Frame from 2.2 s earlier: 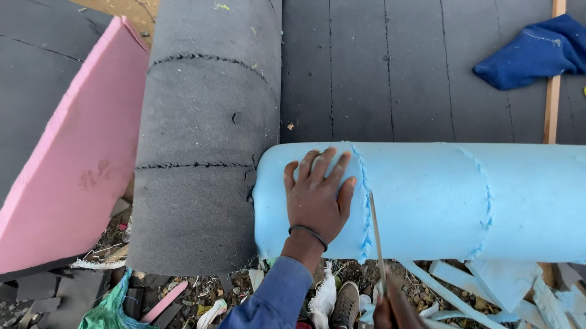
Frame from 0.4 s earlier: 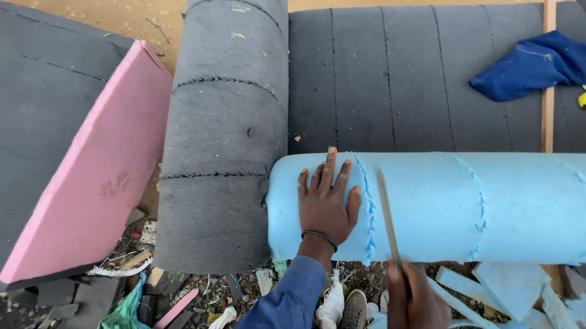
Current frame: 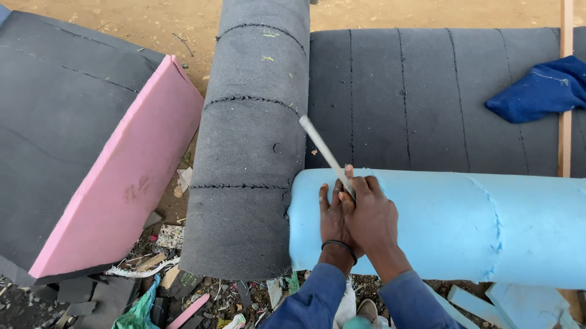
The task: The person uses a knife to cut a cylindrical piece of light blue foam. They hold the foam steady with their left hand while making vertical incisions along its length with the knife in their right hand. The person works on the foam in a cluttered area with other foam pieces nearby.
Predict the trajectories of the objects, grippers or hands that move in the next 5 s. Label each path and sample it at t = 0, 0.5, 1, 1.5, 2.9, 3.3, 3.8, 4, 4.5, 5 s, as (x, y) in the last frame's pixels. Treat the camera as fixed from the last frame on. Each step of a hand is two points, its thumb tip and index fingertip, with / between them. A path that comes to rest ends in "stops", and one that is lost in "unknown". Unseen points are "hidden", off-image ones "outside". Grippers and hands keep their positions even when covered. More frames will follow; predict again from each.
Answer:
knife with long thin blade: (331, 161) (322, 169) (327, 151) (330, 149) (367, 162) (360, 167) (361, 192) (363, 188) (361, 187) (366, 197)
left hand: (365, 220)/(362, 189) (358, 213)/(352, 187) (376, 207)/(363, 179) (366, 195)/(362, 180) (354, 174)/(351, 178) (352, 182)/(349, 182) (352, 191)/(354, 188) (352, 190)/(354, 189) (350, 186)/(351, 187) (349, 181)/(351, 185)
right hand: (343, 196)/(352, 187) (340, 203)/(343, 170) (348, 181)/(349, 163) (349, 177)/(350, 170) (379, 161)/(366, 168) (373, 165)/(361, 172) (359, 190)/(363, 195) (364, 186)/(365, 191) (360, 182)/(361, 186) (359, 195)/(361, 197)

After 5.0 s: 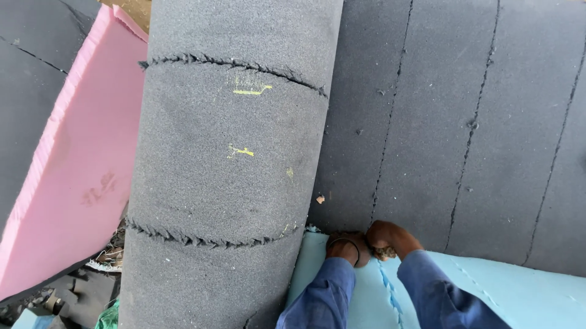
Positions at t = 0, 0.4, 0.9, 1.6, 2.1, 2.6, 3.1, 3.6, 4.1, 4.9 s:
knife with long thin blade: (377, 248) (387, 255) (492, 312) outside outside outside outside outside outside outside
left hand: (360, 243)/(361, 242) (361, 242)/(362, 245) (380, 251)/(368, 245) outside outside outside outside outside outside outside
right hand: (368, 246)/(371, 243) (380, 255)/(384, 257) outside/(481, 304) outside outside outside outside outside outside outside

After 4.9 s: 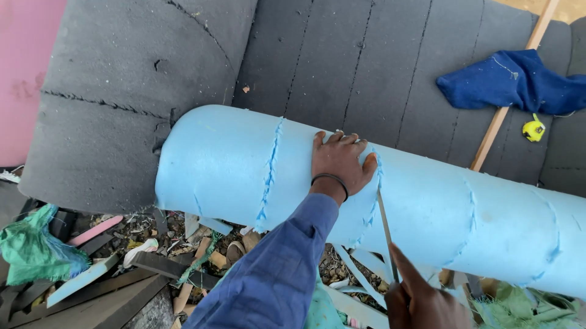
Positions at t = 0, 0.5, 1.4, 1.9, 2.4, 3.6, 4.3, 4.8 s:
knife with long thin blade: (387, 234) (378, 251) (363, 263) (360, 251) (355, 257) (345, 255) (358, 223) (333, 264)
left hand: (374, 158)/(363, 143) (374, 197)/(368, 158) (363, 222)/(364, 183) (363, 220)/(362, 185) (363, 228)/(362, 184) (357, 239)/(363, 187) (352, 232)/(363, 186) (356, 234)/(365, 186)
right hand: (395, 282)/(392, 234) (379, 302)/(381, 261) (357, 299)/(373, 271) (353, 261)/(350, 268) (345, 270)/(343, 283) (334, 270)/(332, 278) (340, 255)/(338, 263) (323, 277)/(326, 282)

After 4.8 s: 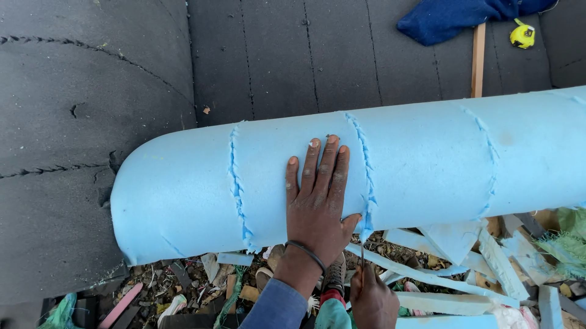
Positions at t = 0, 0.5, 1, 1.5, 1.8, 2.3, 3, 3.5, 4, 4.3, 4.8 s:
knife with long thin blade: (363, 256) (386, 235) (359, 160) (367, 194) (368, 223) (388, 218) (419, 211) (415, 106) (409, 104) (410, 102) (409, 96)
small light blue foam scrap: hidden hidden hidden hidden hidden (369, 235) (367, 234) (333, 105) (326, 114) (327, 114) (317, 91)
left hand: (365, 213)/(347, 152) (357, 171)/(355, 137) (348, 158)/(336, 145) (348, 158)/(338, 138) (351, 157)/(341, 129) (351, 155)/(339, 126) (380, 236)/(366, 246) (357, 118)/(337, 117) (342, 117)/(316, 112) (342, 117)/(322, 113) (330, 102)/(323, 108)
right hand: (357, 274)/(362, 279) (387, 288)/(389, 262) (376, 230)/(371, 178) (378, 253)/(375, 204) (374, 281)/(370, 239) unknown

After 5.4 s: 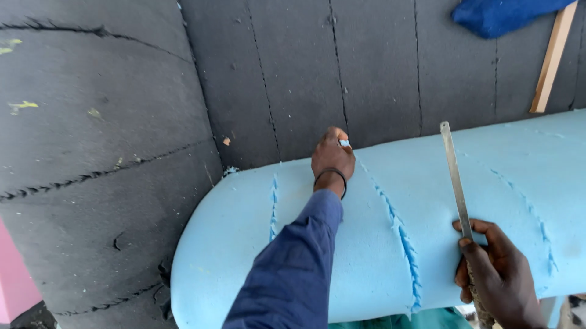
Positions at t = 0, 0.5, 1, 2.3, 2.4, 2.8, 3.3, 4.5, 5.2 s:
knife with long thin blade: (460, 199) (440, 173) (384, 154) (365, 150) (363, 149) (368, 151) (357, 155) (372, 147) (372, 154)
left hand: (346, 146)/(346, 142) (352, 152)/(341, 150) (342, 150)/(340, 141) (347, 153)/(344, 150) (348, 154)/(345, 151) stops
right hand: (466, 237)/(454, 229) (457, 197)/(442, 183) (401, 158)/(378, 155) (372, 149)/(379, 158) (370, 150)/(375, 158) (376, 146)/(377, 152) (371, 159)/(370, 167) (365, 148)/(367, 150) (360, 148)/(368, 156)

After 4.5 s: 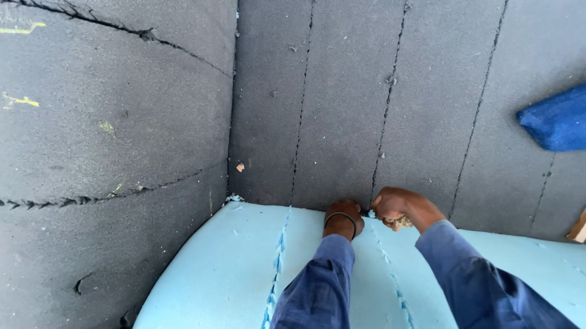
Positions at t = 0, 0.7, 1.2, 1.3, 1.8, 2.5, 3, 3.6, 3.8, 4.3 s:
knife with long thin blade: (385, 218) (382, 222) (383, 217) (380, 221) (386, 222) (389, 237) (393, 252) (399, 257) (397, 255) (398, 262)
left hand: (358, 217)/(355, 218) (362, 218)/(356, 218) (363, 218)/(355, 216) (363, 217)/(354, 215) (367, 219)/(355, 215) (374, 247)/(357, 236) (395, 315)/(377, 275) stops
right hand: (378, 215)/(380, 218) (371, 212)/(378, 223) (371, 214)/(377, 217) (372, 214)/(377, 217) (378, 222)/(378, 223) (378, 233)/(380, 237) (388, 244)/(383, 248) (389, 253)/(384, 254) (401, 257)/(390, 251) (407, 265)/(395, 259)

